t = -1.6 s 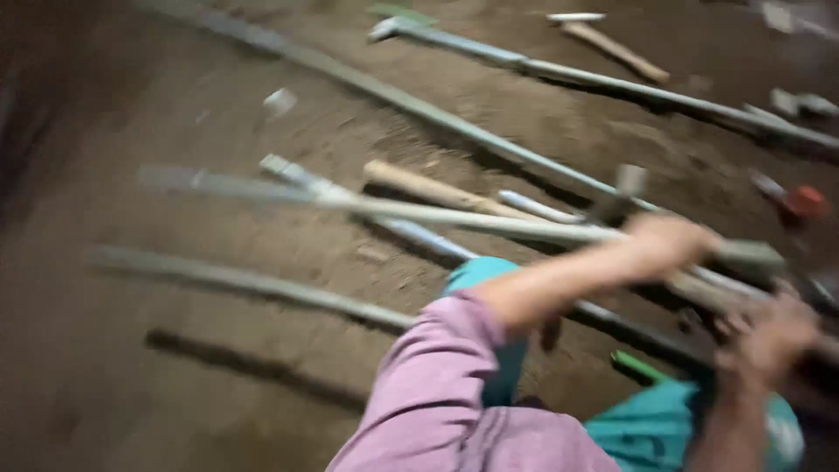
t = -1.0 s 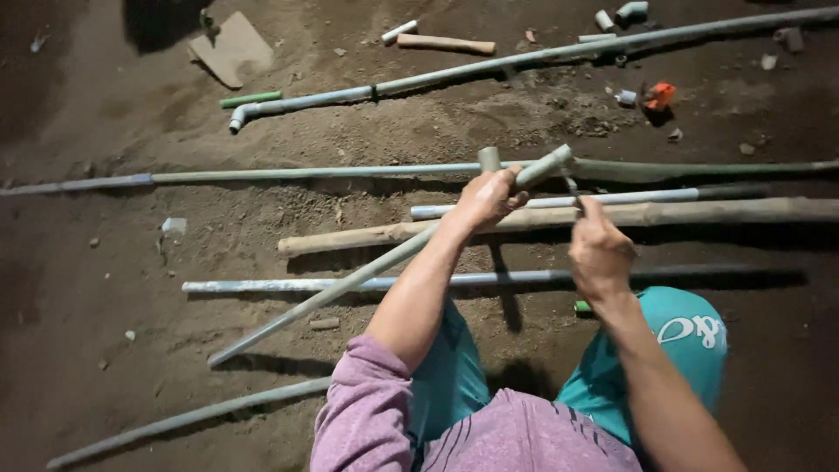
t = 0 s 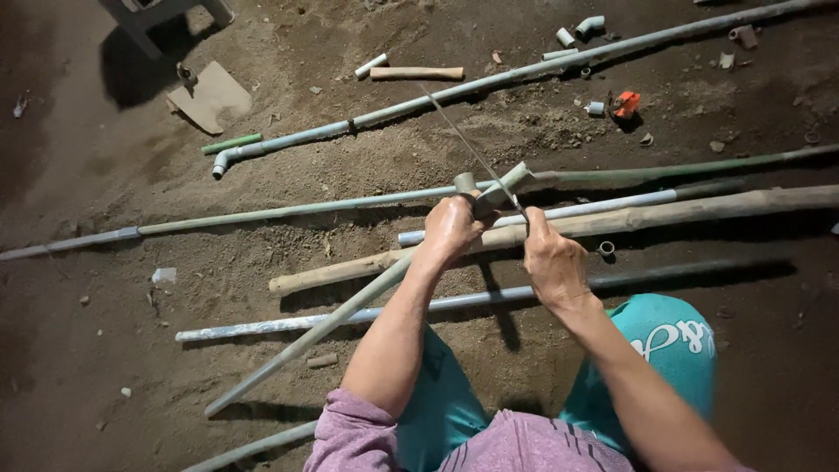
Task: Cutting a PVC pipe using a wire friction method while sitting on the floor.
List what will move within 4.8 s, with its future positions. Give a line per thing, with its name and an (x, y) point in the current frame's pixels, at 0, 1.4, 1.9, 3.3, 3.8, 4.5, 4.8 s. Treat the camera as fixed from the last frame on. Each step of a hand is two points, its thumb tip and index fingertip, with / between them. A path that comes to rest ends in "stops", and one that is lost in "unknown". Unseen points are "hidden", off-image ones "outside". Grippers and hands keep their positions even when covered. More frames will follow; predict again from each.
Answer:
grey-green PVC pipe: (371, 291) (365, 297) (372, 300) (361, 300) (361, 305) (364, 297) (370, 306)
thin saw blade: (475, 152) (474, 155) (476, 148) (514, 203) (501, 199) (486, 171) (475, 147)
left hand: (480, 225)/(479, 216) (479, 222)/(474, 217) (487, 223)/(478, 223) (477, 220)/(474, 216) (481, 222)/(478, 208) (492, 219)/(488, 207) (501, 228)/(495, 218)
right hand: (536, 236)/(527, 217) (537, 236)/(526, 217) (538, 234)/(527, 212) (567, 278)/(560, 245) (555, 271)/(546, 236) (553, 260)/(541, 228) (541, 239)/(530, 214)

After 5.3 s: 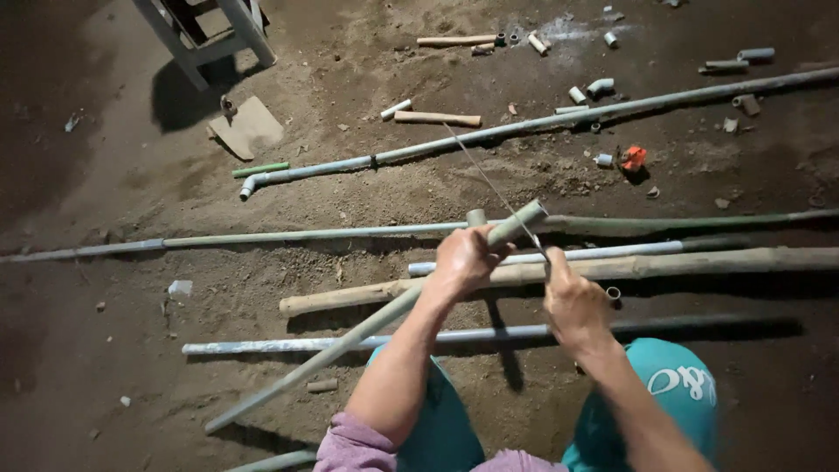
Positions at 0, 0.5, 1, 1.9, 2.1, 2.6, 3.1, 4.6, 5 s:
thin saw blade: (496, 190) (503, 214) (515, 235) (518, 232) (503, 195) (511, 229) (513, 243) (507, 230) (492, 225)
left hand: (503, 259)/(501, 249) (499, 256)/(493, 250) (490, 262)/(489, 249) (505, 256)/(499, 250) (510, 263)/(505, 254) (497, 264)/(495, 252) (494, 261)/(492, 248) (492, 248)/(488, 233) (483, 237)/(474, 237)
right hand: (560, 287)/(549, 255) (567, 305)/(556, 272) (572, 323)/(564, 284) (576, 313)/(569, 277) (560, 280)/(550, 257) (571, 306)/(558, 279) (572, 328)/(561, 294) (565, 301)/(553, 275) (553, 298)/(545, 267)

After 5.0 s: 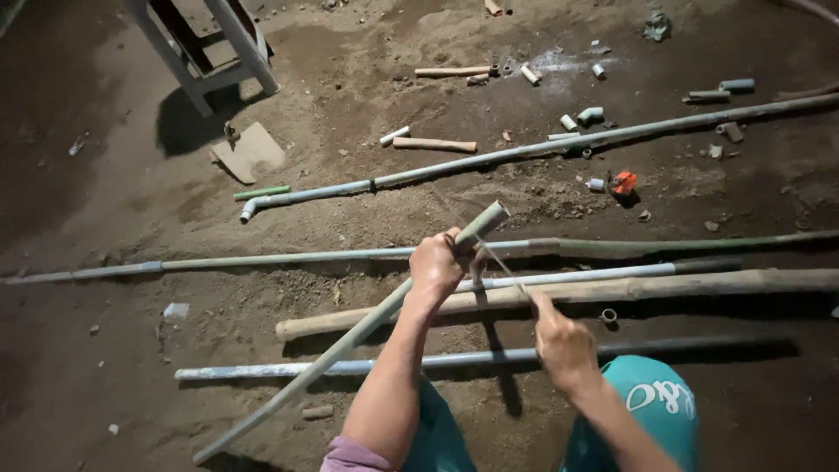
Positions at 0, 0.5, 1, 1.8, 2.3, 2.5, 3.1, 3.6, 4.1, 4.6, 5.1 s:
grey-green PVC pipe: (355, 336) (358, 340) (363, 337) (364, 337) (371, 340) (363, 334) (373, 339) (372, 335) (362, 334) stops
thin saw blade: (481, 243) (476, 244) (462, 216) (485, 219) (484, 201) (498, 243) (493, 212) (487, 203) (497, 222) (508, 198) (494, 209)
left hand: (472, 254)/(463, 255) (475, 252)/(472, 255) (478, 266)/(472, 258) (486, 268)/(473, 265) (484, 274)/(483, 265) (474, 265)/(474, 256) (487, 275)/(486, 267) (483, 275)/(484, 265) (478, 267)/(475, 257) (484, 263)/(474, 258) (486, 263)/(472, 260)
right hand: (542, 315)/(534, 284) (530, 305)/(520, 287) (521, 293)/(511, 274) (547, 302)/(534, 276) (546, 289)/(535, 268) (554, 324)/(544, 289) (551, 305)/(542, 278) (549, 294)/(539, 274) (552, 312)/(542, 281) (546, 272)/(535, 273) (535, 285)/(526, 285)

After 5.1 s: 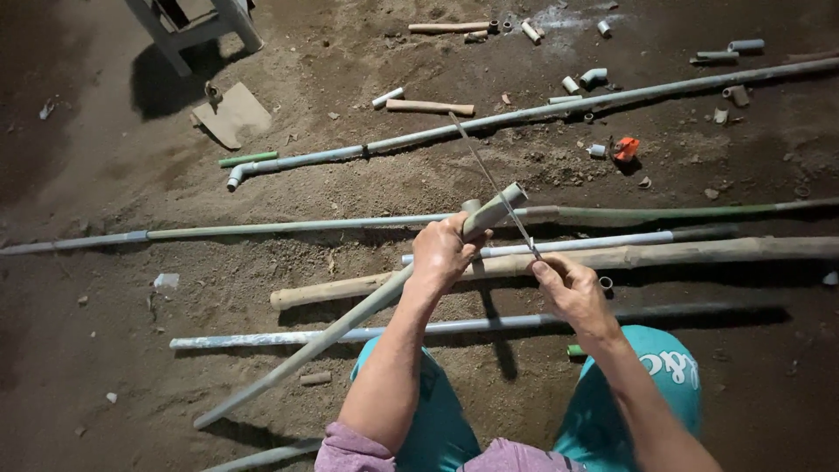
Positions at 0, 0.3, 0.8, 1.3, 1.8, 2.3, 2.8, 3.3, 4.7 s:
thin saw blade: (496, 186) (503, 186) (493, 186) (483, 177) (482, 180) (497, 209) (498, 193) (507, 196) (576, 210)
left hand: (486, 242)/(472, 239) (483, 244)/(469, 238) (483, 243)/(472, 240) (486, 243)/(474, 242) (482, 246)/(476, 244) (476, 242)/(468, 239) (481, 257)/(479, 253) (494, 265)/(495, 256) (468, 255)/(467, 248)
right hand: (535, 264)/(526, 264) (543, 264)/(532, 269) (546, 255)/(535, 247) (524, 258)/(518, 251) (521, 261)/(513, 258) (532, 286)/(526, 278) (533, 272)/(528, 261) (544, 278)/(540, 268) (589, 247)/(552, 241)

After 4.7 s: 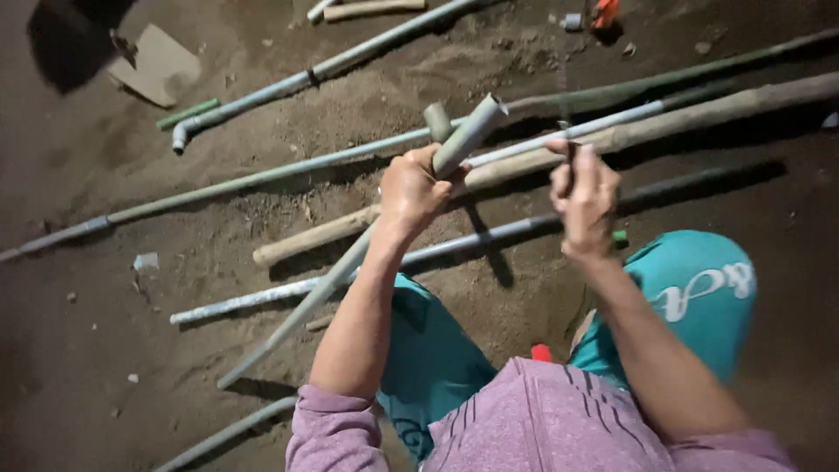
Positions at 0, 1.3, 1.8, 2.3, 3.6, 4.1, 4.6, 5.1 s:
grey-green PVC pipe: (361, 248) hidden (221, 257) (241, 257) (243, 376) (295, 332) (345, 336) (371, 334)
thin saw blade: (566, 105) hidden (199, 192) (197, 182) (401, 247) (403, 195) (477, 184) (506, 171)
small red stool: (540, 354) (497, 460) outside outside hidden hidden hidden hidden
right hand: (585, 145)/(544, 147) (500, 458)/(504, 462) outside outside (427, 291)/(410, 271) (497, 294)/(480, 261) (541, 275)/(534, 243) (568, 271)/(560, 241)

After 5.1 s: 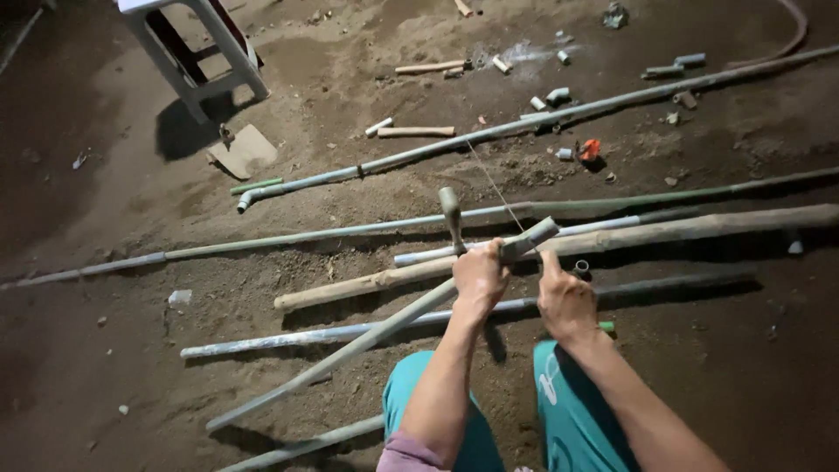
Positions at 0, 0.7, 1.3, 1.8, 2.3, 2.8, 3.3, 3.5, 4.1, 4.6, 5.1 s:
grey-green PVC pipe: (383, 329) (388, 330) (393, 334) (391, 335) (389, 339) (399, 336) (402, 333) (399, 333) (407, 335) (401, 335) (400, 333)
thin saw blade: (503, 199) (529, 234) (533, 226) (546, 251) (543, 250) (538, 221) (536, 217) (555, 251) (550, 221) (562, 239) (559, 251)
left hand: (502, 269)/(498, 252) (514, 276)/(508, 264) (520, 275)/(516, 265) (515, 273)/(512, 263) (518, 280)/(513, 268) (526, 280)/(521, 265) (525, 277)/(520, 266) (522, 273)/(518, 263) (534, 281)/(527, 270) (526, 279)/(519, 264) (524, 277)/(518, 263)
right hand: (553, 281)/(546, 258) (582, 313)/(571, 293) (579, 305)/(571, 280) (582, 323)/(575, 297) (587, 322)/(578, 298) (591, 300)/(581, 277) (591, 301)/(580, 278) (602, 324)/(590, 299) (595, 303)/(587, 277) (601, 318)/(592, 294) (601, 332)/(592, 307)

